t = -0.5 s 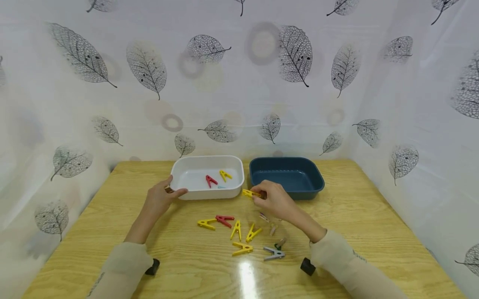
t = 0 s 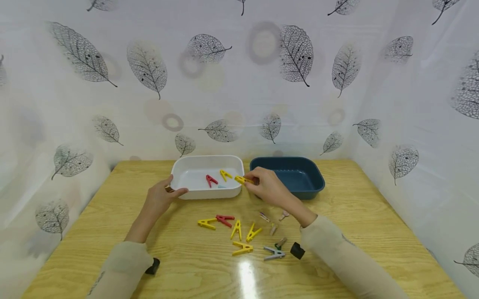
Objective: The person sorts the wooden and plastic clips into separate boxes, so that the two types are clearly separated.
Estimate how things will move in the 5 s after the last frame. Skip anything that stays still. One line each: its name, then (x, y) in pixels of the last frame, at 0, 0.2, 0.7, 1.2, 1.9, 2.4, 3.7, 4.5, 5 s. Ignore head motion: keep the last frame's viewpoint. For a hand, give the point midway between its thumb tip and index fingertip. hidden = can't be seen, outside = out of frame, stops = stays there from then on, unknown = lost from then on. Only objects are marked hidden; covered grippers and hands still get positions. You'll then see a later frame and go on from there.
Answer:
yellow plastic clip: (241, 180) (234, 176) (217, 171) (206, 166) (196, 169) (201, 178) stops
right hand: (243, 182) (235, 179) (218, 173) (206, 168) (195, 165) (202, 167) (246, 188) (261, 203) (259, 219)

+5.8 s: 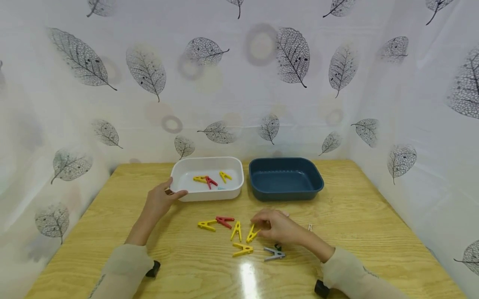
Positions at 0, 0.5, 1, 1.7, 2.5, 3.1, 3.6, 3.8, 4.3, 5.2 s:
yellow plastic clip: (252, 233) (252, 235) (251, 235) (251, 218) (248, 191) (238, 176) (228, 170) (225, 169) (220, 167) (220, 179)
right hand: (254, 230) (253, 232) (252, 234) (255, 222) (250, 196) (238, 180) (228, 174) (224, 172) (217, 170) (220, 170)

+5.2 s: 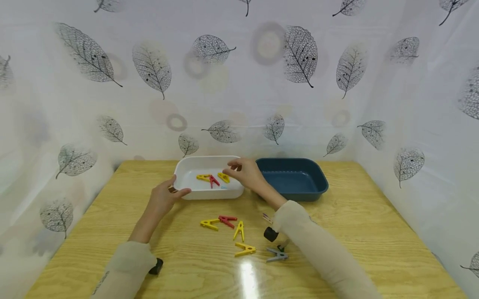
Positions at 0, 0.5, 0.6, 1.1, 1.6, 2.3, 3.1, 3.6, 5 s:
yellow plastic clip: (245, 249) (245, 249) (245, 249) (245, 249) (245, 249) (245, 249) (245, 249) (246, 249) (254, 218)
right hand: (224, 169) (234, 180) (237, 183) (248, 196) (255, 213) (254, 237) (249, 251) (248, 253) (257, 220)

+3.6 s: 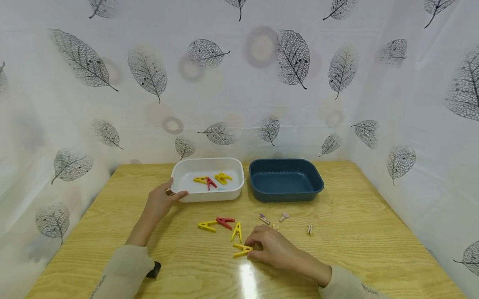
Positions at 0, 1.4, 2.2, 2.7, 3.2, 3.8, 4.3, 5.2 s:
yellow plastic clip: (243, 250) (251, 218) (242, 193) (230, 183) (216, 176) (204, 174) (200, 190) (200, 190)
right hand: (245, 253) (253, 221) (245, 197) (231, 186) (217, 179) (206, 176) (202, 174) (217, 183)

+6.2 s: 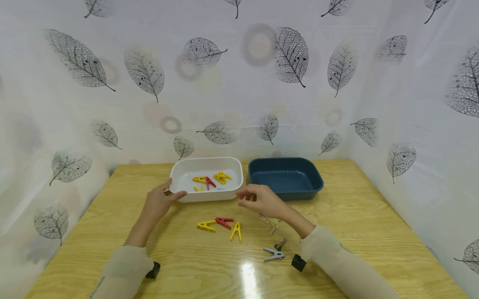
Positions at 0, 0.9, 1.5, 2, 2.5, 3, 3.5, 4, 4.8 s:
yellow plastic clip: (236, 231) (236, 231) (236, 233) (235, 235) (236, 233) (236, 224) (236, 200) (231, 185) (226, 173)
right hand: (236, 200) (238, 224) (238, 230) (236, 235) (238, 235) (240, 226) (239, 203) (234, 187) (228, 174)

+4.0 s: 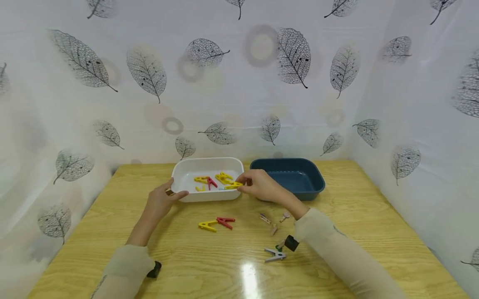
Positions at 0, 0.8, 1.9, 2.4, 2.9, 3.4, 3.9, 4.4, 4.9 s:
yellow plastic clip: (234, 185) (228, 173) (227, 187) stops
right hand: (236, 187) (230, 175) (229, 173) (228, 175) (227, 182) (226, 198) (226, 208) (228, 218) (226, 225)

